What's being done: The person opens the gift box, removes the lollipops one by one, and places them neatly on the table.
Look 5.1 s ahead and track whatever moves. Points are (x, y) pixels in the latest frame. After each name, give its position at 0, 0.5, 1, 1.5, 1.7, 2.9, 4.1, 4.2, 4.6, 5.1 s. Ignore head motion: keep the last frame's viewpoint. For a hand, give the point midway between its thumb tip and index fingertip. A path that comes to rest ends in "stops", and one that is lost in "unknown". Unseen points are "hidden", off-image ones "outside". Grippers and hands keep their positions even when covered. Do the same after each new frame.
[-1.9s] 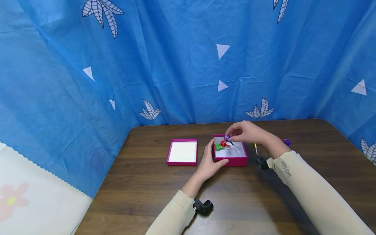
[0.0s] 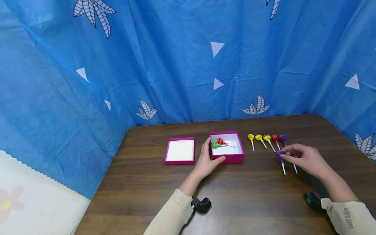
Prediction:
right hand: (283, 155) (284, 157) (284, 158) (283, 158) (283, 157) (265, 138) (220, 140) (218, 141) (215, 143) (213, 145)

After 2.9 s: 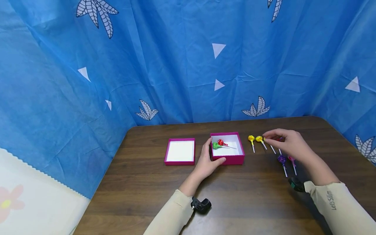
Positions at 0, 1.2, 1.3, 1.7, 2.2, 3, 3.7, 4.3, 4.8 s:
green lollipop: (219, 146) (219, 146) (219, 146) (217, 146) (215, 144) (215, 144) (218, 138) (234, 131) (252, 134)
right hand: (266, 139) (220, 141) (219, 142) (216, 144) (213, 145) (213, 145) (217, 138) (234, 131) (250, 129)

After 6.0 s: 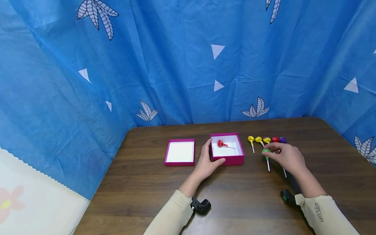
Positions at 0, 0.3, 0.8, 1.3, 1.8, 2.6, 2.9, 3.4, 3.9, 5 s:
right hand: (265, 152) (266, 154) (266, 156) (266, 157) (268, 154) (260, 138) (246, 136) (232, 138) (225, 141) (216, 145)

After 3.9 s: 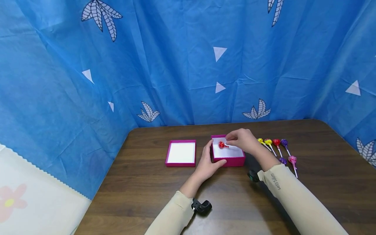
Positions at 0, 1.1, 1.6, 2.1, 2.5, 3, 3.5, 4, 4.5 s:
red lollipop: (223, 146) (219, 147) (217, 149) (217, 150) (217, 150) (217, 144) (231, 136) (246, 139) (254, 148)
right hand: (227, 142) (218, 146) (215, 147) (215, 149) (215, 149) (216, 143) (230, 134) (245, 136) (254, 144)

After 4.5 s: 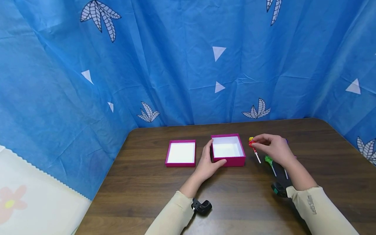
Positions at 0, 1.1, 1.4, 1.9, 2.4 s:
red lollipop: (253, 148) (257, 159) stops
right hand: (254, 144) (257, 156) (257, 157) (257, 157) (262, 158)

